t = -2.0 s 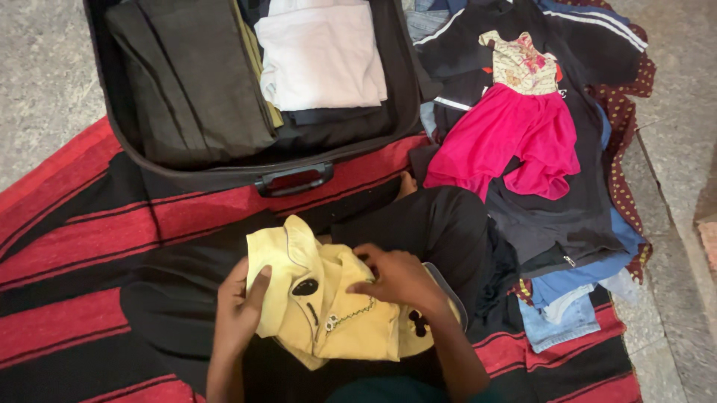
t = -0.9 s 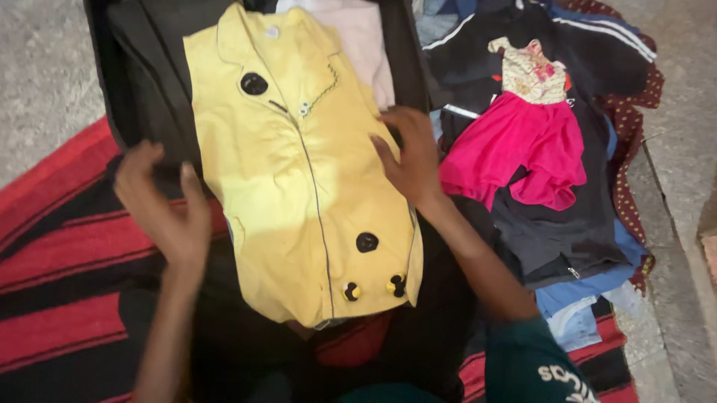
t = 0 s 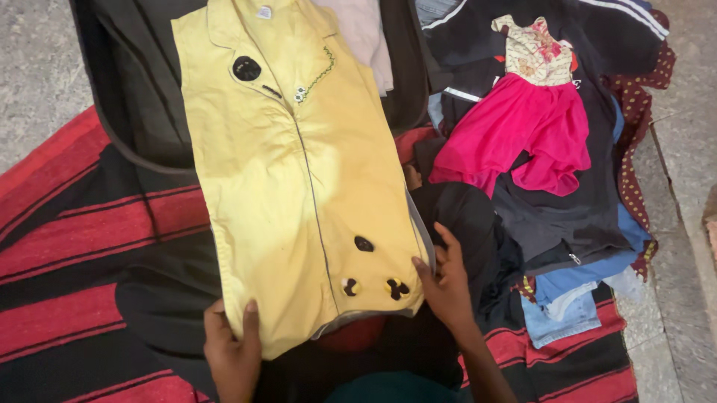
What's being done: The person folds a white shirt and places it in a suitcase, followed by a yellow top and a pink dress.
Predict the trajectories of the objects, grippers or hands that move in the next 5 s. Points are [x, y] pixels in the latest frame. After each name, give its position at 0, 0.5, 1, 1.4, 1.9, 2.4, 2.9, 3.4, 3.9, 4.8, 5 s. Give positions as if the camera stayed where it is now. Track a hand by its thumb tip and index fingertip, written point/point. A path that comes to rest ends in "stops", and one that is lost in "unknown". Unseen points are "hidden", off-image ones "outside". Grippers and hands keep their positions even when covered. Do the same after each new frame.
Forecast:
yellow sleeveless top: [303, 174] [300, 172] [303, 173] [302, 171] [301, 175] [305, 178] [287, 176] [279, 179] [312, 210] [331, 236] [325, 240]
left hand: [251, 305]/[236, 300] [243, 318]/[229, 321] [248, 317]/[237, 327] [250, 325]/[230, 337] [246, 329]/[222, 334] [244, 321]/[220, 321] [387, 272]/[349, 230] [349, 279]/[333, 246] [384, 352]/[384, 321] [342, 302]/[339, 285] [321, 299]/[327, 286]
right hand: [415, 261]/[436, 226] [416, 272]/[416, 264] [399, 280]/[414, 282] [405, 281]/[415, 281] [418, 287]/[429, 270] [428, 296]/[433, 287] [369, 333]/[372, 295] [373, 273]/[373, 250] [377, 197]/[358, 191] [372, 303]/[338, 277] [364, 264]/[368, 227]

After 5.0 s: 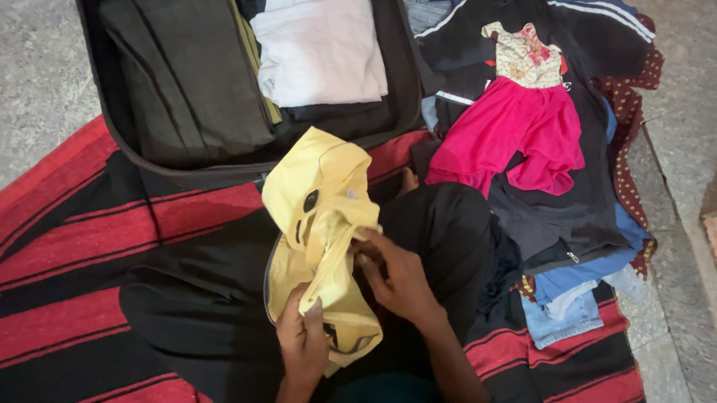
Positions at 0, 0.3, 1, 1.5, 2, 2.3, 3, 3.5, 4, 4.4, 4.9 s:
yellow sleeveless top: [323, 241] [337, 262] [348, 265] [348, 278] [337, 300] [347, 281] [278, 145] [283, 158] [288, 170] [294, 170] [299, 171]
left hand: [320, 298]/[326, 285] [370, 319]/[371, 307] [388, 318]/[378, 289] [359, 325]/[372, 319] [265, 348]/[291, 343] [236, 308]/[245, 297] unknown
right hand: [361, 264]/[364, 228] [345, 259]/[358, 216] [372, 322]/[412, 282] [357, 286]/[366, 225] [385, 247]/[388, 238] [478, 243]/[472, 241] [369, 1]/outside [345, 216]/[343, 201] [342, 250]/[331, 233] [334, 260]/[326, 243] [379, 242]/[386, 234]

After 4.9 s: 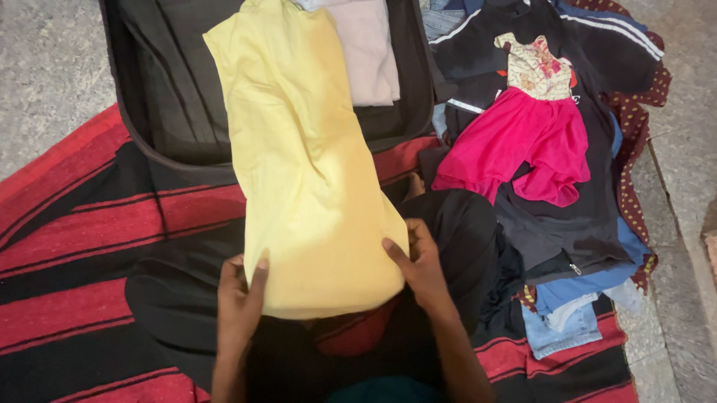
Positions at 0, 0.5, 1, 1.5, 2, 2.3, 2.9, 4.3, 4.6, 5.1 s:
yellow sleeveless top: [308, 168] [305, 169] [307, 173] [298, 177] [295, 175] [294, 175] [308, 196] [319, 217] [318, 212] [315, 209]
left hand: [262, 262]/[259, 257] [268, 285]/[269, 273] [246, 300]/[238, 289] [250, 321]/[244, 301] [251, 305]/[230, 295] [237, 305]/[221, 296] [238, 332]/[219, 327] [239, 99]/[215, 81] [224, 71]/[207, 66] [229, 84]/[200, 78]
right hand: [385, 242]/[392, 233] [399, 244]/[383, 246] [412, 264]/[412, 239] [410, 267]/[399, 246] [349, 256]/[363, 227] [372, 268]/[363, 257] [423, 278]/[442, 254] [361, 87]/[368, 68] [369, 71]/[377, 65] [365, 80]/[382, 60]

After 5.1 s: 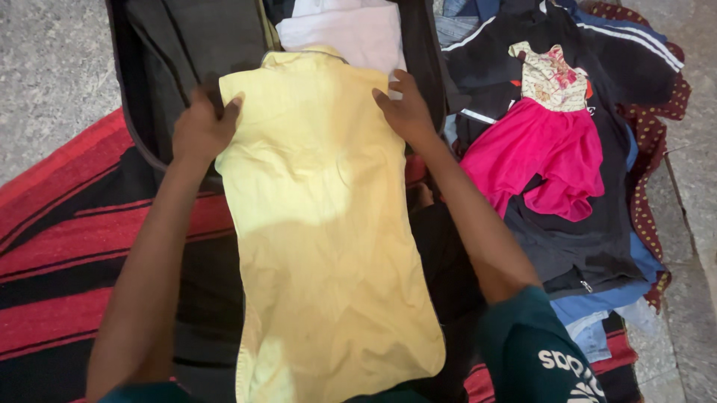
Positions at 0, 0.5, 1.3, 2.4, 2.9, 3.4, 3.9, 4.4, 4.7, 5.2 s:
yellow sleeveless top: [323, 224] [320, 229] [317, 216] [343, 218] [350, 214] [352, 212] [341, 214] [334, 211] stops
left hand: [238, 98]/[208, 92] [232, 136]/[204, 124] [242, 107]/[239, 107] [301, 92]/[284, 65] [360, 101]/[379, 81] [379, 106]/[381, 110] [325, 84]/[330, 85] [301, 79]/[309, 75] [292, 184]/[298, 175] [302, 343]/[317, 310]
right hand: [376, 94]/[392, 73] [323, 297]/[313, 279] [249, 398]/[236, 375] [362, 340]/[369, 326] [423, 330]/[438, 305] [406, 326]/[423, 308] [411, 355]/[423, 345] [361, 378]/[359, 350] [378, 343]/[391, 312] [393, 342]/[370, 323]

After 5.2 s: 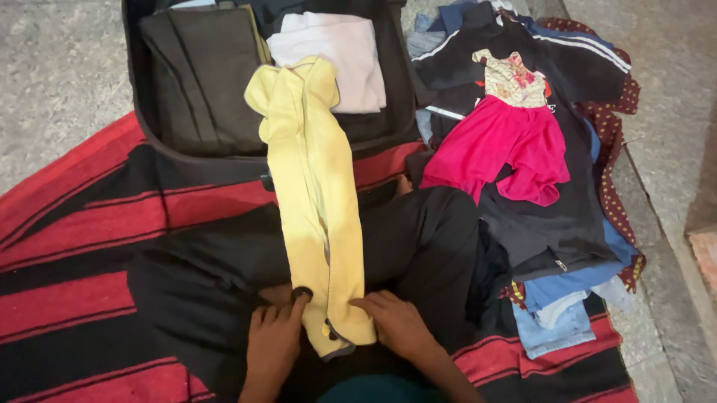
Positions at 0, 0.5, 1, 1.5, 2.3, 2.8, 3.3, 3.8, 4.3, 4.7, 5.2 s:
yellow sleeveless top: [316, 204] [313, 198] [315, 200] [318, 206] [320, 207] [318, 207] [314, 210] [310, 210] [310, 209] [306, 190] [300, 146]
left hand: [292, 325]/[305, 293] [306, 323]/[317, 302] [309, 330]/[318, 295] [327, 329]/[322, 302] [314, 310]/[309, 289] [310, 317]/[317, 290] [336, 322]/[309, 298] [316, 332]/[298, 308] [309, 310]/[293, 302] [286, 255]/[277, 249] [294, 175]/[268, 180]
right hand: [377, 319]/[354, 302] [366, 313]/[350, 299] [354, 302]/[359, 297] [337, 286]/[361, 285] [353, 316]/[361, 282] [356, 323]/[372, 287] [350, 305]/[360, 287] [357, 321]/[356, 298] [362, 294]/[359, 282] [360, 243]/[353, 231] [327, 157]/[354, 146]

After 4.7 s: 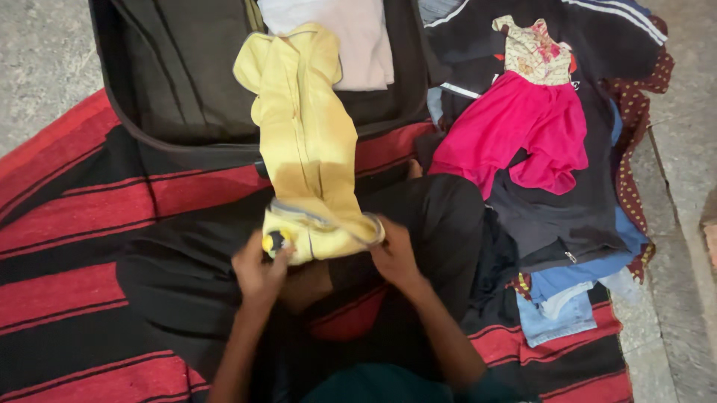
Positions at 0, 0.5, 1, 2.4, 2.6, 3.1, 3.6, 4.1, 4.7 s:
yellow sleeveless top: [310, 174] [305, 125] [309, 129] [317, 175] [316, 189] [319, 198] [327, 158] [317, 117] [308, 109]
left hand: [288, 242]/[278, 235] [298, 157]/[270, 161] [311, 184]/[267, 172] [292, 242]/[273, 231] [290, 270]/[280, 259] [275, 293]/[293, 274] [288, 170]/[279, 160] [274, 90]/[259, 78] [237, 143]/[235, 137]
right hand: [366, 233]/[360, 220] [335, 138]/[365, 126] [340, 155]/[350, 149] [363, 232]/[375, 209] [373, 263]/[378, 261] [386, 270]/[377, 252] [384, 173]/[378, 158] [348, 89]/[361, 69] [323, 152]/[301, 110]

